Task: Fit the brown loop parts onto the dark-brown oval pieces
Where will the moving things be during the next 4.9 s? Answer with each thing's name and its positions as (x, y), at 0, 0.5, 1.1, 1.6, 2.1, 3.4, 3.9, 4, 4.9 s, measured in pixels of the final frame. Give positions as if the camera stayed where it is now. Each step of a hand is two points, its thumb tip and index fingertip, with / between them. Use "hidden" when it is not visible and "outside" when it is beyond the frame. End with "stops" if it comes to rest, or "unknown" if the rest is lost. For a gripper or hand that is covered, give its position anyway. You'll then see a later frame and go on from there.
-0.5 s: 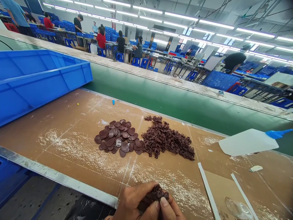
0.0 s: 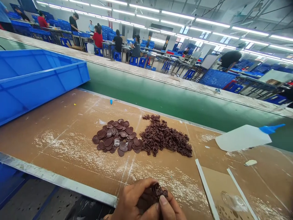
dark-brown oval piece with loop part: (156, 193) outside outside outside outside hidden hidden hidden hidden
brown loop part: hidden hidden hidden hidden hidden (143, 185) (152, 196) (153, 190) outside
left hand: (156, 209)/(157, 182) outside/(160, 190) (153, 215)/(164, 197) (153, 211)/(164, 196) (145, 179)/(151, 175) (140, 158)/(142, 166) (154, 185)/(149, 191) (158, 186)/(148, 190) (152, 183)/(143, 194)

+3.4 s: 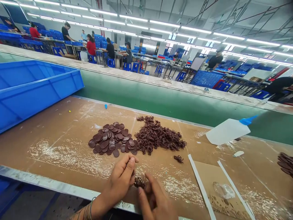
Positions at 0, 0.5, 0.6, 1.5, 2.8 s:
brown loop part: (140, 182) (148, 191) (149, 185) (258, 217) (237, 192)
dark-brown oval piece: hidden hidden hidden (133, 182) (135, 188)
left hand: (136, 156)/(138, 164) (149, 180)/(145, 186) (153, 180)/(144, 186) (147, 178)/(140, 190) (147, 185)/(141, 197)
right hand: (143, 183)/(145, 172) (148, 190)/(146, 183) (149, 190)/(150, 178) (255, 212)/(252, 211) (236, 188)/(239, 189)

